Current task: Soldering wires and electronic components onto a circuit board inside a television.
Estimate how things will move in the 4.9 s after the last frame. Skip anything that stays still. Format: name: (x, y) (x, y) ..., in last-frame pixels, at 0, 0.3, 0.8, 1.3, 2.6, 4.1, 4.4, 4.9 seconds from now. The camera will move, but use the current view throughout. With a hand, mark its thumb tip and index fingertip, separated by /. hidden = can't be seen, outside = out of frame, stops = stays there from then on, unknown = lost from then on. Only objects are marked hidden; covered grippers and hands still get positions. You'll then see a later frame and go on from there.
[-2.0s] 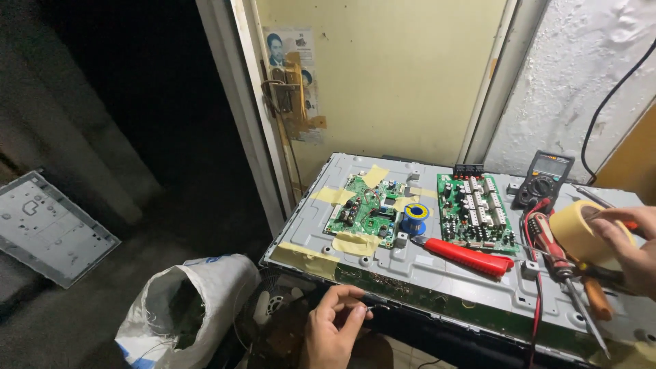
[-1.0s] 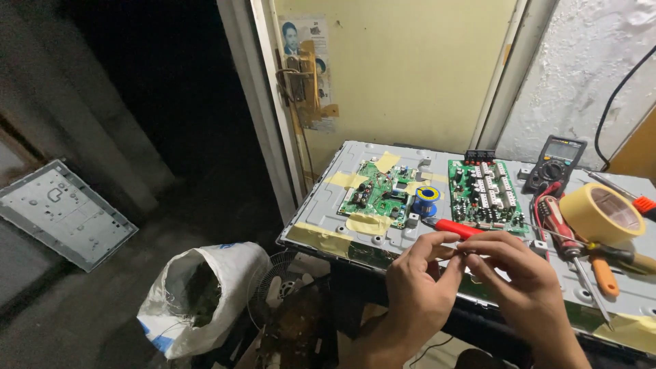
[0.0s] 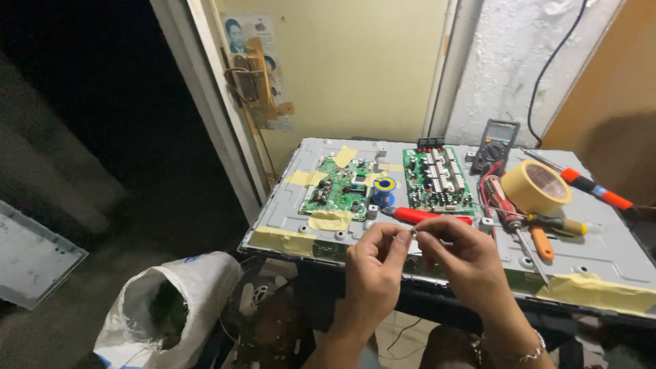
thin red wire: (413, 233) (415, 231) (411, 231) (406, 242) (368, 264) (431, 246) (433, 249) (419, 233)
left hand: (407, 235)/(411, 241) (408, 235)/(416, 241) (409, 237)/(413, 242) (417, 250)/(408, 245) (361, 264)/(364, 268) (418, 247)/(424, 252) (421, 257)/(423, 267) (384, 246)/(392, 257)
right hand: (420, 238)/(416, 235) (427, 230)/(420, 235) (418, 234)/(408, 228) (419, 239)/(416, 240) (500, 188)/(499, 184) (439, 250)/(434, 243) (446, 244)/(447, 245) (469, 230)/(473, 227)

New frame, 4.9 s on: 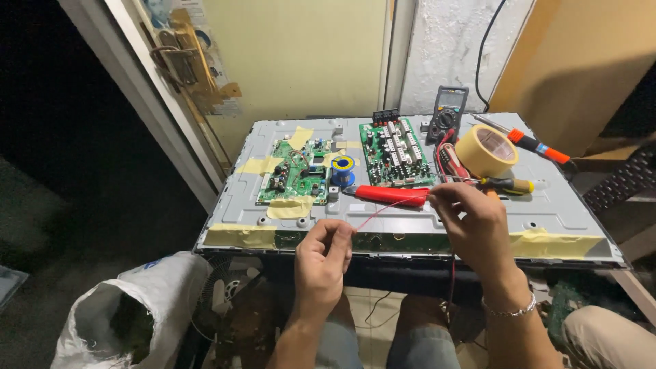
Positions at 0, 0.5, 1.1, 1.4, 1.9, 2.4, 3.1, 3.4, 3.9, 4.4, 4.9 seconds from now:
red utility knife: (388, 195) (388, 195) (388, 195) (388, 195) (388, 195) (382, 194) (399, 176) (431, 170) (383, 234) (372, 231) (367, 229)
thin red wire: (381, 210) (386, 233) (385, 233) (401, 236) (378, 226) (346, 229) (336, 232) (335, 228) (337, 219) stops
left hand: (348, 228)/(356, 238) (382, 236)/(386, 235) (383, 241)/(384, 250) (397, 243)/(400, 242) (368, 233)/(370, 233) (340, 237)/(344, 235) (336, 234)/(340, 235) (336, 229)/(340, 229) (332, 224)/(333, 219) (332, 223)/(332, 223) (331, 222)/(332, 225)
right hand: (430, 200)/(433, 197) (392, 231)/(392, 229) (390, 231)/(398, 238) (407, 224)/(410, 233) (407, 208)/(401, 202) (398, 210)/(393, 190) (411, 191)/(405, 167) (442, 186)/(433, 171) (399, 247)/(389, 225) (390, 249)/(374, 222) (387, 247)/(371, 222)

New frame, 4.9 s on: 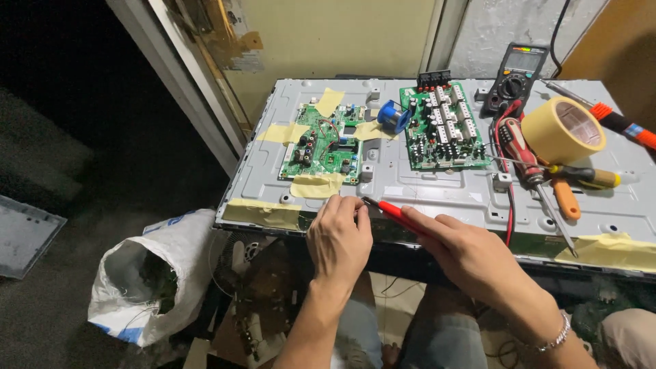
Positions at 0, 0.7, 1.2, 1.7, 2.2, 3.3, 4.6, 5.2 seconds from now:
red utility knife: (401, 216) (405, 214) (402, 218) (401, 220) (399, 218) (408, 223) (412, 236) (408, 230)
right hand: (424, 240)/(407, 209) (426, 240)/(408, 205) (424, 243)/(404, 211) (421, 243)/(397, 209) (430, 248)/(400, 212) (431, 253)/(409, 214) (437, 275)/(406, 228) (425, 261)/(407, 219)

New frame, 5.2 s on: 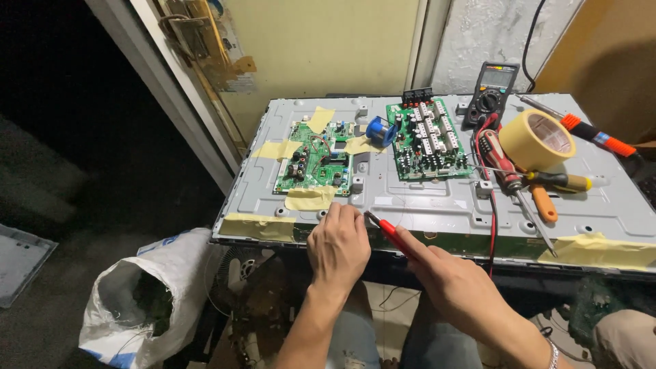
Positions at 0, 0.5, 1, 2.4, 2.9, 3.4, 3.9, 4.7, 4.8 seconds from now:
right hand: (414, 268)/(396, 228) (430, 280)/(391, 236) (414, 267)/(401, 227) (417, 273)/(403, 234) (429, 286)/(392, 240) (413, 276)/(396, 233) (432, 282)/(391, 239) (416, 271)/(400, 231) (415, 272)/(400, 232)

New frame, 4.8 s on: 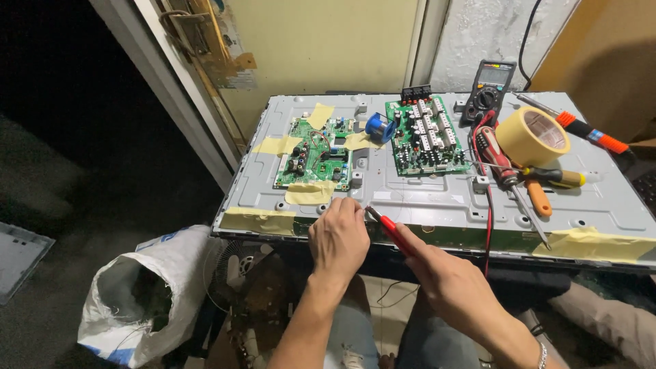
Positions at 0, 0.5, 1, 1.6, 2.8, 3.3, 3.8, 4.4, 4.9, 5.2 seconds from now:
red utility knife: (398, 235) (396, 234) (401, 240) (400, 241) (398, 235) (398, 238) (398, 240) (397, 241) (428, 256) (463, 248)
thin red wire: (365, 209) (365, 209) (365, 210) (367, 210) (363, 209) (364, 210) (346, 206) (363, 203) (369, 208) (258, 290)
left hand: (359, 212)/(357, 214) (359, 211)/(357, 214) (360, 211)/(357, 214) (360, 212)/(359, 214) (359, 214)/(356, 214) (361, 217)/(359, 216) (347, 209)/(349, 201) (369, 206)/(367, 205) (359, 202)/(360, 208) (253, 286)/(251, 295)
right hand: (413, 264)/(398, 225) (412, 262)/(397, 226) (423, 277)/(394, 232) (426, 274)/(391, 230) (415, 267)/(389, 227) (424, 268)/(388, 229) (422, 265)/(389, 229) (433, 270)/(389, 230) (449, 289)/(426, 247) (469, 279)/(477, 237)

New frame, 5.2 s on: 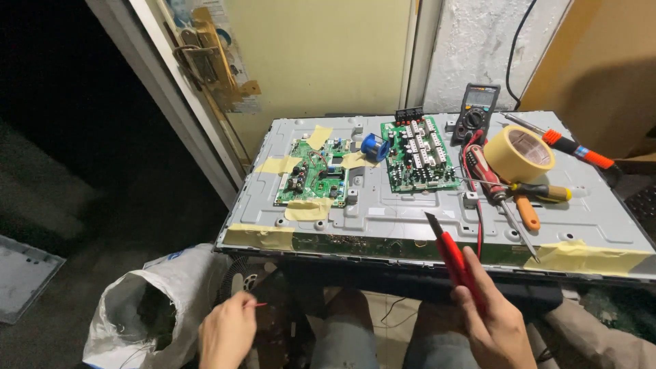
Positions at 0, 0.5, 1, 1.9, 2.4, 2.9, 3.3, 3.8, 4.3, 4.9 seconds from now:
red utility knife: (455, 261) (420, 253) (372, 276) (416, 250) (409, 260) (399, 276) (394, 277) (398, 274) (390, 243) (367, 203)
thin red wire: (258, 304) (261, 269) (267, 273) (375, 271) (371, 249) (371, 253) (368, 252) (368, 246) (348, 222) (348, 197)
left hand: (254, 300)/(251, 310) (249, 238)/(256, 255) (288, 244)/(290, 273) (369, 277)/(369, 277) (365, 254)/(365, 255) (364, 259)/(366, 259) (361, 259)/(364, 259) (356, 252)/(359, 251) (342, 224)/(342, 223) (345, 203)/(345, 205)
right hand: (461, 292)/(468, 250) (387, 277)/(389, 260) (341, 299)/(342, 291) (388, 270)/(393, 247) (407, 274)/(396, 239) (390, 288)/(382, 240) (384, 289)/(379, 240) (391, 281)/(383, 241) (386, 251)/(387, 239) (371, 214)/(371, 207)

